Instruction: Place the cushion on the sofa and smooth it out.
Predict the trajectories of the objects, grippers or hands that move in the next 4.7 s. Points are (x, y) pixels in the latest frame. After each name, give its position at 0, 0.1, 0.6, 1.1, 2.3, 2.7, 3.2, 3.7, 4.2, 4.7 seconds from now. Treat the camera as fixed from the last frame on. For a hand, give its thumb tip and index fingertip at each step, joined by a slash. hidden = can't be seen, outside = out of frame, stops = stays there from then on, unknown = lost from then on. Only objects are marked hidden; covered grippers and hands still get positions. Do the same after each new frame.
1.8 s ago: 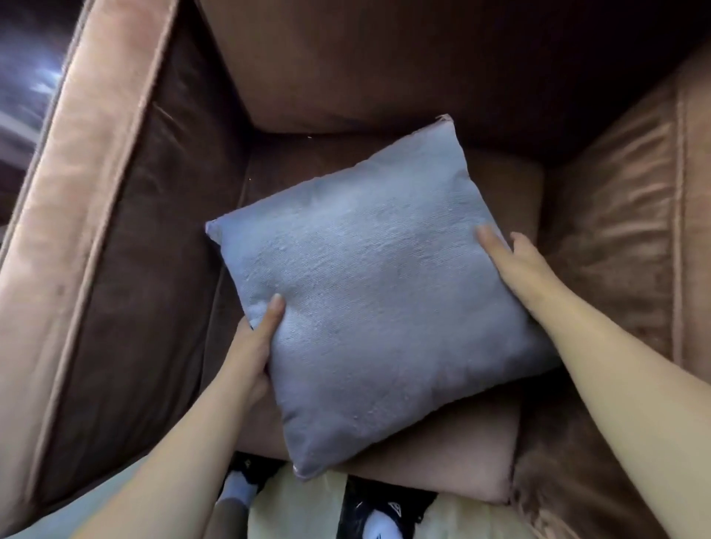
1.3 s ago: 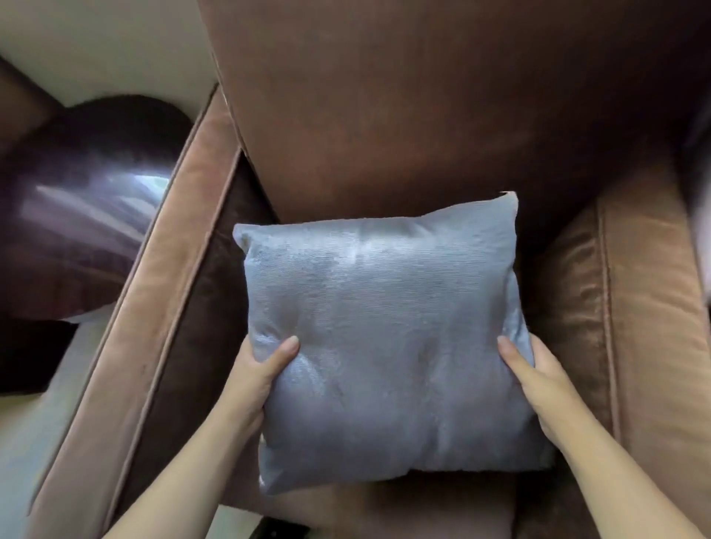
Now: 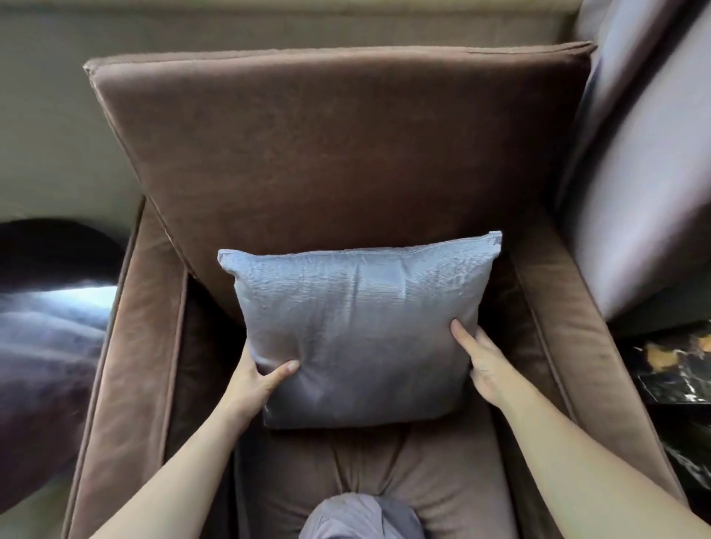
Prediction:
blue-grey square cushion: (362, 333) (362, 334) (362, 340) (367, 329) (364, 331) (361, 331) (367, 334) (385, 319) (365, 319) (365, 324)
left hand: (300, 366)/(276, 330) (300, 364)/(276, 329) (262, 291)/(251, 274) (278, 277)/(265, 270) (337, 274)/(299, 261) (336, 263)/(307, 256) (482, 284)/(451, 252) (469, 253)/(436, 239) (465, 243)/(436, 235) (463, 239)/(441, 234)
right hand: (450, 325)/(448, 315) (447, 320)/(446, 312) (466, 259)/(469, 254) (449, 250)/(464, 245) (410, 248)/(443, 252) (417, 239)/(434, 249) (512, 276)/(519, 267) (460, 272)/(451, 281) (445, 339)/(445, 345) (455, 353)/(452, 369)

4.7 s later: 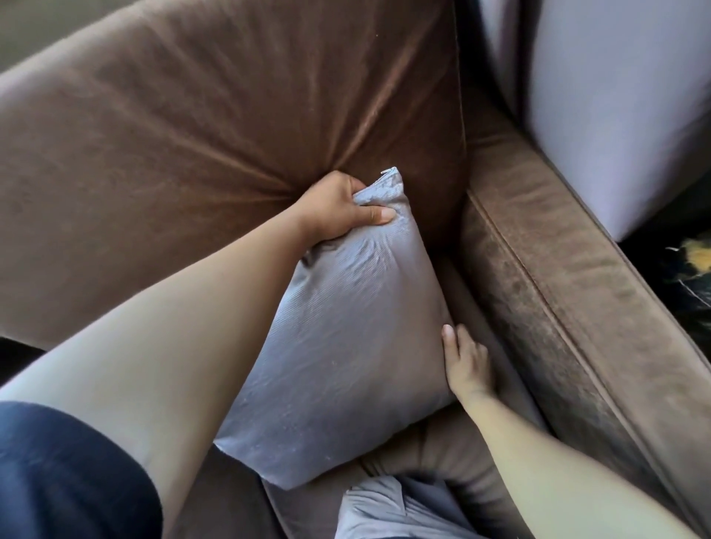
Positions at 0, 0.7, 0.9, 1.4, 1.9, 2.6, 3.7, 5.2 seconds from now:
blue-grey square cushion: (330, 342) (333, 334) (333, 333) (334, 336) (324, 379) (277, 420) (313, 361) (306, 398)
left hand: (394, 215)/(366, 218) (395, 216)/(363, 219) (395, 216)/(367, 218) (394, 215)/(367, 222) (402, 242)/(369, 249) (171, 392)/(117, 367) (304, 448)/(290, 440) (151, 369)/(166, 367)
right hand: (446, 330)/(452, 343) (403, 247)/(397, 250) (421, 275)/(417, 289) (449, 322)/(448, 338) (411, 295)/(428, 307) (172, 397)/(188, 331) (181, 343)/(206, 331) (392, 220)/(392, 231)

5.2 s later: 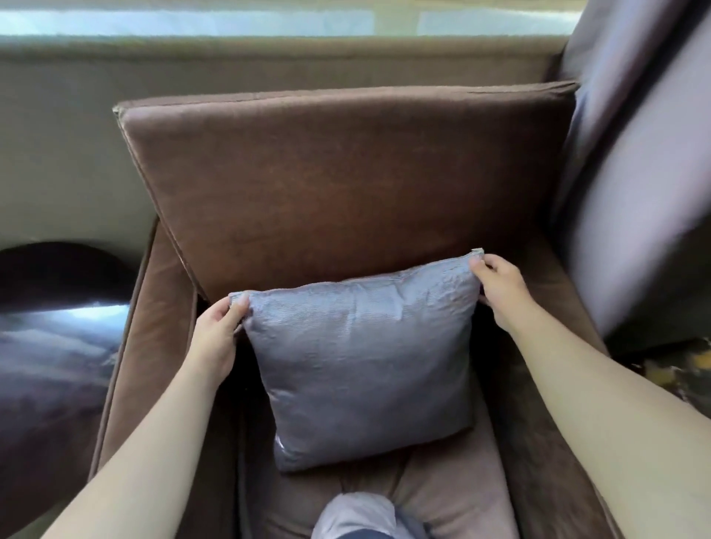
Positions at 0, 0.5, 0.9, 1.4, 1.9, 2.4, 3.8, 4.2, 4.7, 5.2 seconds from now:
blue-grey square cushion: (367, 361) (373, 371) (370, 376) (370, 352) (368, 350) (361, 347) (362, 342) (360, 353) (360, 353) (371, 337)
left hand: (248, 298)/(258, 302) (243, 295)/(251, 306) (243, 292)/(252, 302) (241, 272)/(247, 278) (241, 265)/(242, 270) (254, 362)/(262, 363) (283, 466)/(276, 478) (297, 460)/(287, 465) (445, 277)/(444, 265) (486, 261)/(470, 261)
right hand: (467, 260)/(463, 267) (503, 276)/(504, 294) (493, 274)/(492, 288) (492, 253)/(488, 261) (486, 251)/(481, 257) (328, 290)/(332, 259) (254, 273)/(262, 280) (314, 281)/(320, 267) (478, 283)/(490, 261) (492, 371)/(491, 363)

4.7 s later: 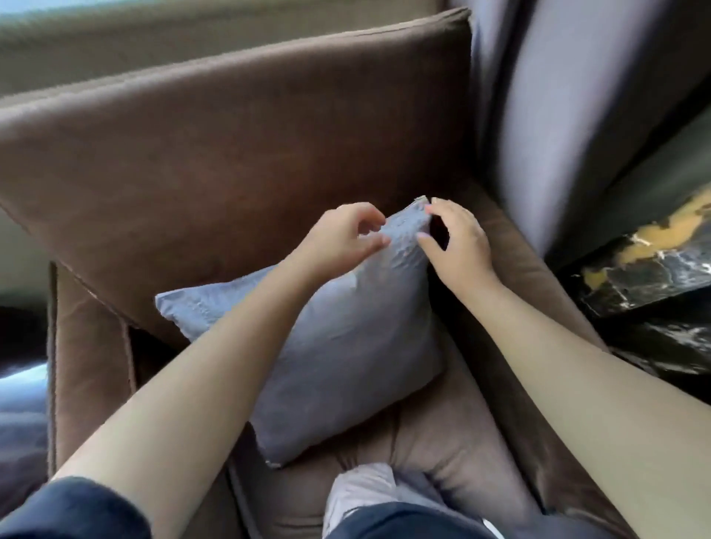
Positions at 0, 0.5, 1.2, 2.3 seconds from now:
blue-grey square cushion: (324, 339) (332, 318) (321, 317) (346, 339)
left hand: (386, 239)/(383, 227) (425, 213)/(410, 217) (406, 199)/(404, 205) (342, 227)/(335, 206)
right hand: (420, 237)/(427, 212) (455, 318)/(453, 310) (441, 371)/(443, 376) (374, 251)/(370, 232)

